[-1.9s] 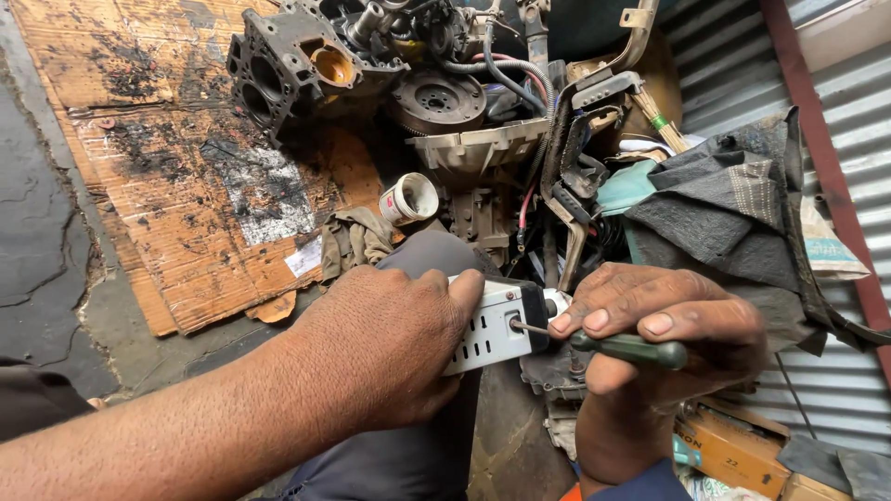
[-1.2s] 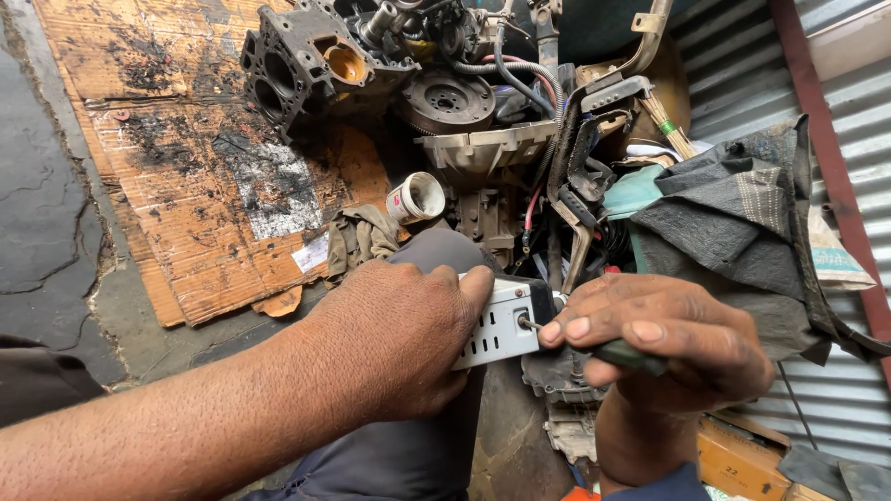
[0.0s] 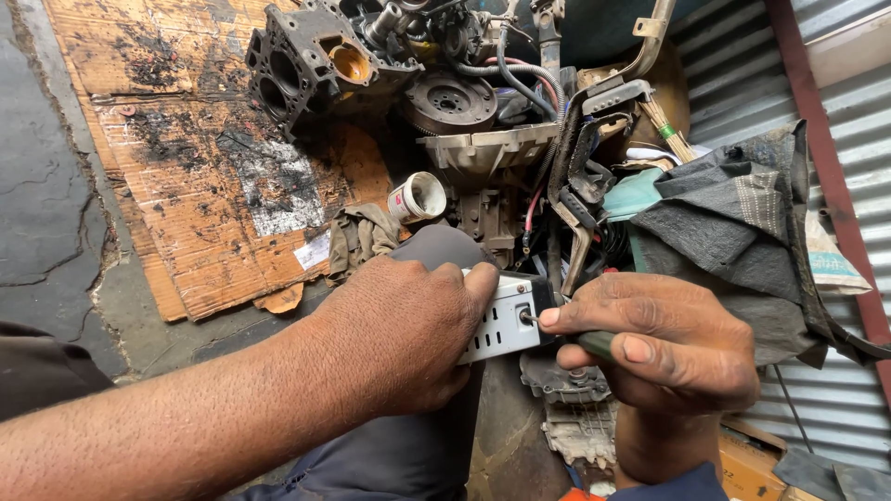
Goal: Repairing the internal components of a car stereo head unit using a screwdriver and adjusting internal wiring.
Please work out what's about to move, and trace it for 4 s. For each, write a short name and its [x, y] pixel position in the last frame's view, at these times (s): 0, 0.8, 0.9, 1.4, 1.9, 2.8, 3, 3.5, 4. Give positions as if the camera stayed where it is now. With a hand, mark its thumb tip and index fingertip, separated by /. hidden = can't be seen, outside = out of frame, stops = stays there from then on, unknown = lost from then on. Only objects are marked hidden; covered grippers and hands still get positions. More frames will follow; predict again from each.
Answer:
silver car stereo unit: [501, 320] [502, 316] [501, 316] [501, 318] [501, 321] [487, 321] [491, 323] [486, 321] [350, 272]
dark green screwdriver: [594, 342] [587, 334] [590, 334] [593, 323] [564, 330] [611, 329] [625, 329] hidden hidden
small metal screw: [526, 316] [524, 313] [524, 313] [524, 313] [528, 317] [586, 315] [603, 314] [518, 316] hidden
left hand: [458, 368]/[466, 293] [458, 367]/[464, 291] [458, 367]/[466, 291] [458, 367]/[466, 291] [458, 366]/[461, 296] [454, 374]/[461, 297] [460, 380]/[478, 283] [452, 379]/[463, 290] [320, 314]/[316, 257]
right hand: [557, 361]/[604, 334] [600, 355]/[596, 341] [591, 365]/[614, 341] [626, 380]/[640, 328] [672, 361]/[640, 331] [642, 360]/[620, 335] [665, 397]/[636, 329] [622, 392]/[613, 347] [395, 270]/[388, 255]

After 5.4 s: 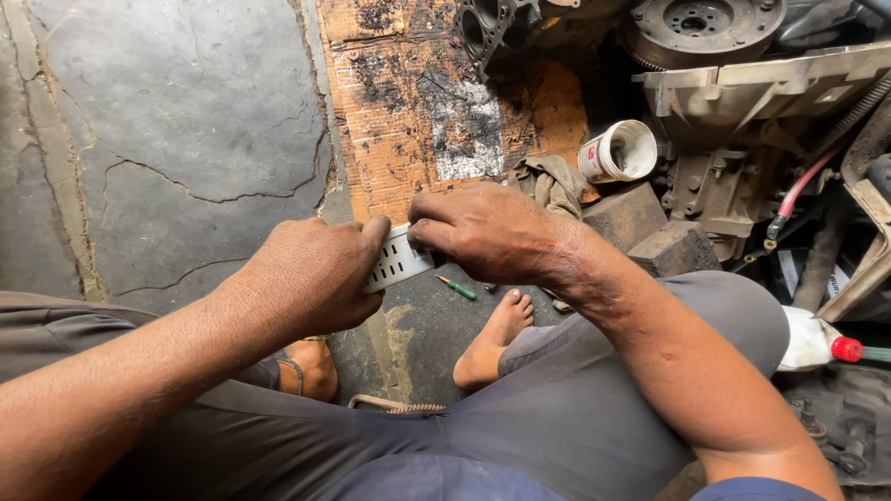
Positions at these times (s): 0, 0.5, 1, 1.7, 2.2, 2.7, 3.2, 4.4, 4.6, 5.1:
silver car stereo unit: [394, 259] [393, 257] [335, 198] [343, 223] [424, 261] [410, 271] [398, 276] [413, 236] [416, 228] [419, 223]
black stereo faceplate: hidden hidden [384, 167] [390, 202] [480, 253] [533, 239] [530, 248] [502, 209] [491, 203] [479, 191]
left hand: [372, 297]/[364, 245] [369, 299]/[360, 245] [311, 253]/[302, 147] [311, 264]/[338, 166] [388, 305]/[446, 202] [386, 304]/[431, 214] [374, 316]/[425, 229] [394, 267]/[430, 211] [393, 260]/[424, 200] [398, 234]/[420, 194]
right hand: [434, 251]/[418, 237] [428, 249]/[409, 234] [393, 254]/[374, 239] [449, 157]/[431, 147] [476, 274]/[457, 206] [510, 295]/[498, 212] [524, 299]/[511, 212] [494, 253]/[495, 186] [483, 243]/[480, 187] [457, 222]/[460, 177]

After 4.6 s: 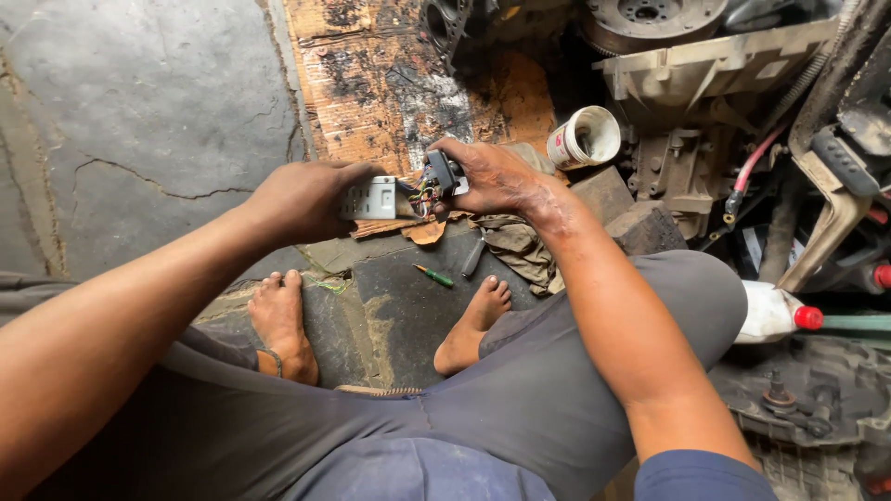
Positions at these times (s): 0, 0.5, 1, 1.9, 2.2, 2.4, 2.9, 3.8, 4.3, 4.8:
silver car stereo unit: [370, 199] [378, 198] [369, 222] [407, 252] [413, 248] [416, 249] [422, 249] outside outside outside
black stereo faceplate: [441, 171] [438, 168] [448, 185] [421, 209] [427, 207] [429, 208] [433, 201] [350, 411] [204, 490] [207, 461]
left hand: [350, 231]/[376, 171] [358, 210]/[377, 170] [391, 233]/[391, 202] [381, 215]/[353, 207] [398, 236]/[365, 224] [399, 236]/[375, 237] [408, 247]/[383, 206] outside/[213, 361] outside/[112, 463] outside/[26, 463]
right hand: [436, 211]/[429, 156] [419, 199]/[418, 155] [434, 214]/[429, 173] [472, 231]/[457, 206] [473, 228]/[466, 208] [479, 231]/[471, 210] [482, 221]/[464, 204] outside/[433, 358] [343, 491]/[284, 406] [363, 422]/[295, 353]

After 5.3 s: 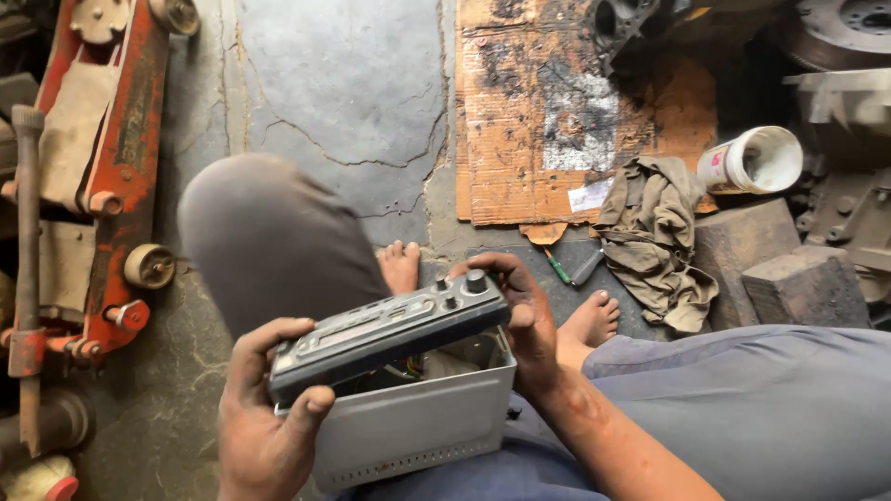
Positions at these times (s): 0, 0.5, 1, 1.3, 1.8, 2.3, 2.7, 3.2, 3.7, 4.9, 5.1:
silver car stereo unit: [411, 420] [521, 320] [461, 384] [477, 411] [486, 414] [490, 417] [493, 419] stops
black stereo faceplate: [390, 338] [525, 253] [485, 325] [495, 310] [507, 314] [513, 318] [516, 319] [518, 329] stops
dark green screwdriver: hidden [796, 318] [676, 444] [717, 491] [725, 472] [714, 476] [715, 480] [715, 496] [715, 500] outside outside
small metal screw: hidden hidden hidden [503, 405] [532, 414] [582, 410] [585, 410] [586, 419] [597, 409] [593, 424] [584, 425]
left hand: [324, 393]/[303, 324] [455, 265]/[446, 243] [418, 305]/[408, 269] [424, 285]/[458, 279] [440, 291]/[442, 251] [450, 295]/[456, 258] [451, 297]/[473, 282] [461, 308]/[477, 291] stops
right hand: [527, 323]/[471, 262] [836, 321]/[834, 294] [805, 484]/[758, 470] outside outside/[823, 483] outside/[812, 487] outside outside outside outside outside

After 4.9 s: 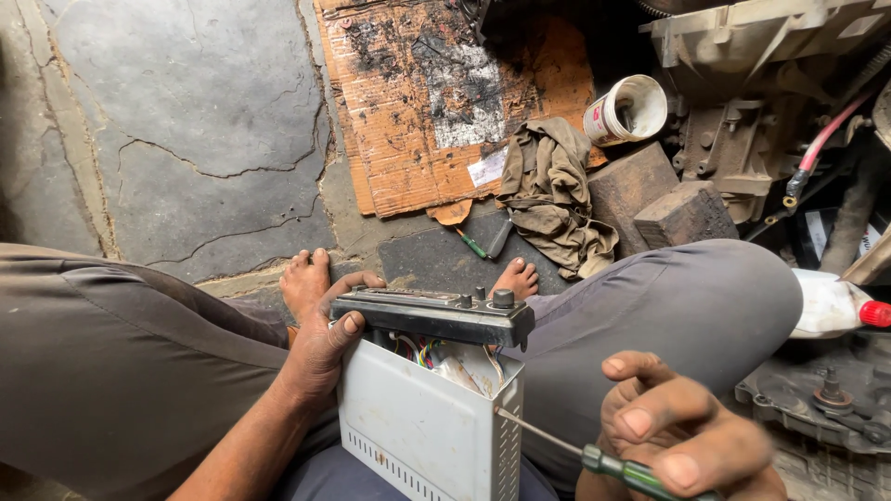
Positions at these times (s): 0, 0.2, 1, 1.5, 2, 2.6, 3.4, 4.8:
silver car stereo unit: [425, 420] [422, 420] [424, 418] [423, 417] [422, 416] [405, 278] [387, 245] [386, 240]
black stereo faceplate: [432, 316] [428, 315] [430, 315] [429, 312] [429, 310] [369, 155] [340, 134] [334, 131]
dark green screwdriver: [613, 466] [613, 454] [628, 464] [622, 451] [697, 436] [552, 183] hidden hidden
left hand: [354, 318]/[379, 285] [351, 320]/[375, 286] [356, 319]/[379, 285] [356, 317]/[378, 287] [355, 313]/[380, 285] [288, 185]/[322, 171] [268, 162]/[298, 156] [264, 164]/[289, 156]
right hand: outside outside outside outside/[735, 477] outside/[766, 497] [484, 195]/[500, 186] [456, 148]/[459, 137] [458, 151]/[453, 125]

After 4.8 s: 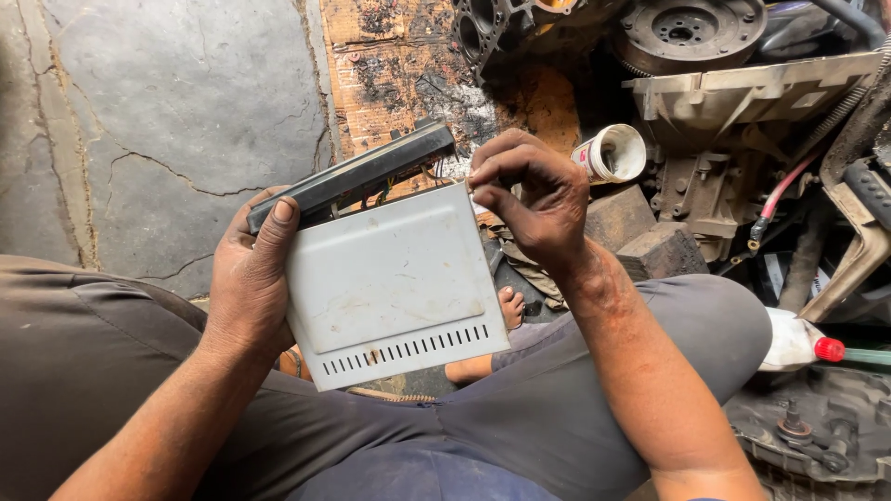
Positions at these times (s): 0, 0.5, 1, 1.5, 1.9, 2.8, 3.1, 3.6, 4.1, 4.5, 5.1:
silver car stereo unit: [394, 281] [376, 268] [224, 191] [213, 207] [356, 250] [402, 230] [405, 234] [407, 244] stops
black stereo faceplate: [354, 175] [330, 155] outside outside [340, 144] [424, 180] [428, 184] [439, 197] [439, 199] hidden hidden
dark green screwdriver: hidden [537, 142] [532, 130] [529, 121] [526, 115] [505, 198] [499, 197] [495, 198] [456, 197] [453, 200] [451, 207]
left hand: [287, 204]/[303, 193] [259, 194]/[284, 191] outside/[27, 135] outside/[41, 145] [275, 160]/[262, 131] [425, 187]/[406, 158] [428, 195]/[407, 166] [431, 235]/[433, 185] stops
right hand: [474, 206]/[473, 182] [502, 156]/[512, 117] [441, 184]/[427, 172] [431, 182]/[423, 171] [504, 131]/[500, 114] [493, 217]/[480, 195] [491, 214]/[477, 193] [477, 218]/[468, 196] [446, 212]/[436, 192] [440, 216]/[427, 198] [441, 219]/[427, 203]

